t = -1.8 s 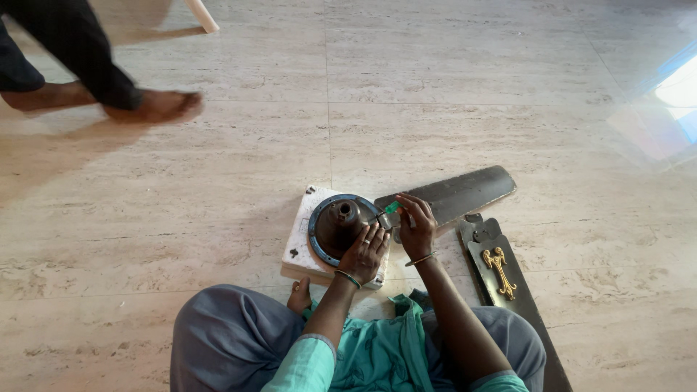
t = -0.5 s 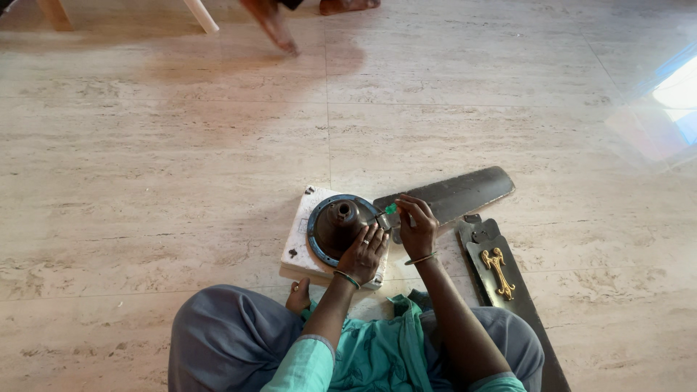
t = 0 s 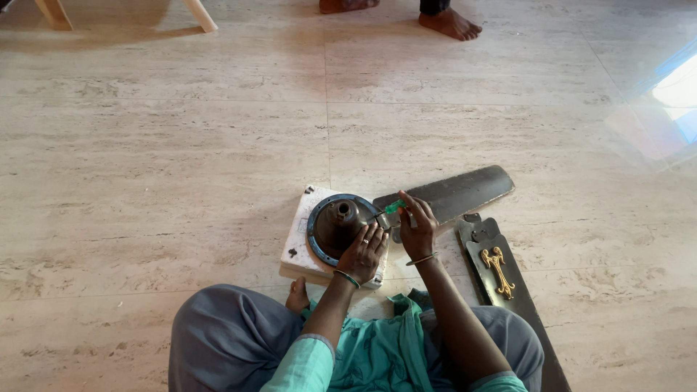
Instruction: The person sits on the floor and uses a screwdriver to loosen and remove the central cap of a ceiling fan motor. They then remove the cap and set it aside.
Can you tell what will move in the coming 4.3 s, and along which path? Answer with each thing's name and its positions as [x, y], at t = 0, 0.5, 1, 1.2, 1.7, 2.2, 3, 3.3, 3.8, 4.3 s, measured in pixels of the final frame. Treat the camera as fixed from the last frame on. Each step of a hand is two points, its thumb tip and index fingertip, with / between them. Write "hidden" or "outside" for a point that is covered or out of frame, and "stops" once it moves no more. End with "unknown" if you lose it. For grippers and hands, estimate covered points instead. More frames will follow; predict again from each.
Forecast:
green-handled screwdriver: [392, 207] [393, 207] [390, 207] [389, 208] [388, 209] [435, 206] hidden hidden hidden hidden
right hand: [399, 206]/[398, 195] [402, 206]/[401, 195] [400, 205]/[399, 195] [391, 211]/[396, 201] [391, 212]/[402, 195] [447, 197]/[444, 190] [383, 214]/[382, 214] [381, 217]/[380, 215] [402, 245]/[396, 245] [383, 273]/[383, 270]

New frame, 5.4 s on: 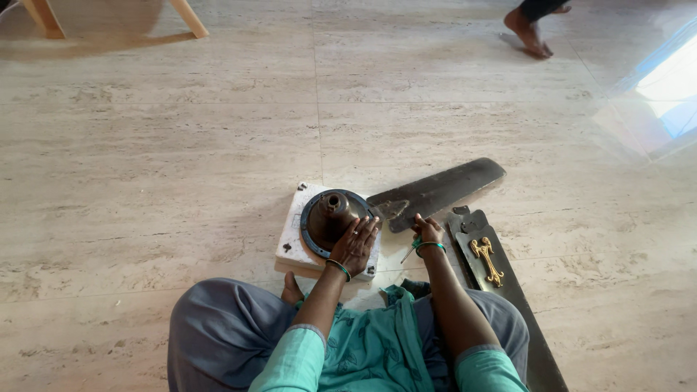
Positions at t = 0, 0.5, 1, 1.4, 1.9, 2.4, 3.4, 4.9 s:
green-handled screwdriver: [415, 245] [524, 249] [546, 261] [567, 272] [603, 291] [598, 343] [565, 347] hidden
dark fan blade with gold ornament: [437, 194] [535, 133] [549, 203] [488, 235] [488, 309] [559, 331] [529, 334] [531, 335]
left hand: [367, 245]/[375, 226] [366, 245]/[371, 231] [367, 242]/[373, 224] [409, 213]/[454, 231] [445, 291]/[458, 292] [509, 362]/[512, 333] [349, 304]/[357, 296] [344, 315]/[347, 311]
right hand: [415, 211]/[418, 217] [514, 206]/[522, 203] [582, 289]/[586, 285] [584, 301]/[580, 295] [595, 265]/[607, 260] [578, 291]/[570, 292] [524, 311]/[519, 309] [408, 271]/[406, 261]

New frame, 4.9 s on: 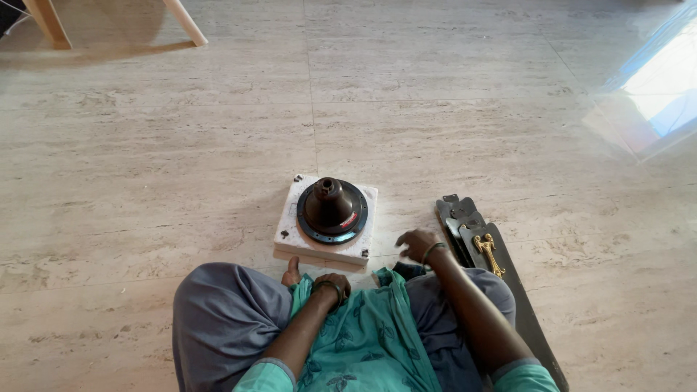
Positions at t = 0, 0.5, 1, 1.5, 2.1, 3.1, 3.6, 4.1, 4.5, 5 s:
dark patterned cloth: [409, 270] [407, 253] [405, 235] [394, 232] [379, 264] [390, 270] stops
left hand: [341, 298]/[345, 296] [344, 296]/[342, 296] [361, 282]/[357, 282] [408, 272]/[404, 268] [381, 292]/[375, 287] [285, 218]/[287, 230] [292, 231]/[295, 229] [309, 258]/[289, 234] stops
right hand: [401, 254]/[399, 246] [389, 285]/[387, 282] [410, 227]/[410, 222] [404, 228]/[403, 215] [389, 254]/[385, 252] [373, 264]/[378, 234] [383, 260]/[384, 226] [385, 260]/[383, 228] [400, 255]/[387, 234] [399, 222]/[396, 208]

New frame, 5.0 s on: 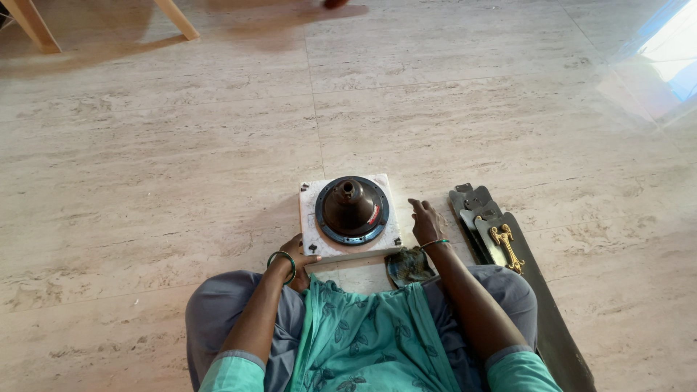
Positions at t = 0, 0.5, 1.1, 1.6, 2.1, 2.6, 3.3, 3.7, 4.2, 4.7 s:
green-handled screwdriver: hidden [418, 214] [420, 220] [419, 217] [418, 216] [418, 215] [417, 217] [411, 247] [408, 239] [411, 233]
right hand: [414, 215]/[410, 200] [413, 211]/[413, 198] [418, 220]/[417, 198] [418, 214]/[416, 196] [417, 218]/[415, 198] [415, 212]/[415, 198] [415, 214]/[416, 199] [415, 222]/[413, 206] [406, 250]/[410, 231] [415, 238]/[416, 228]

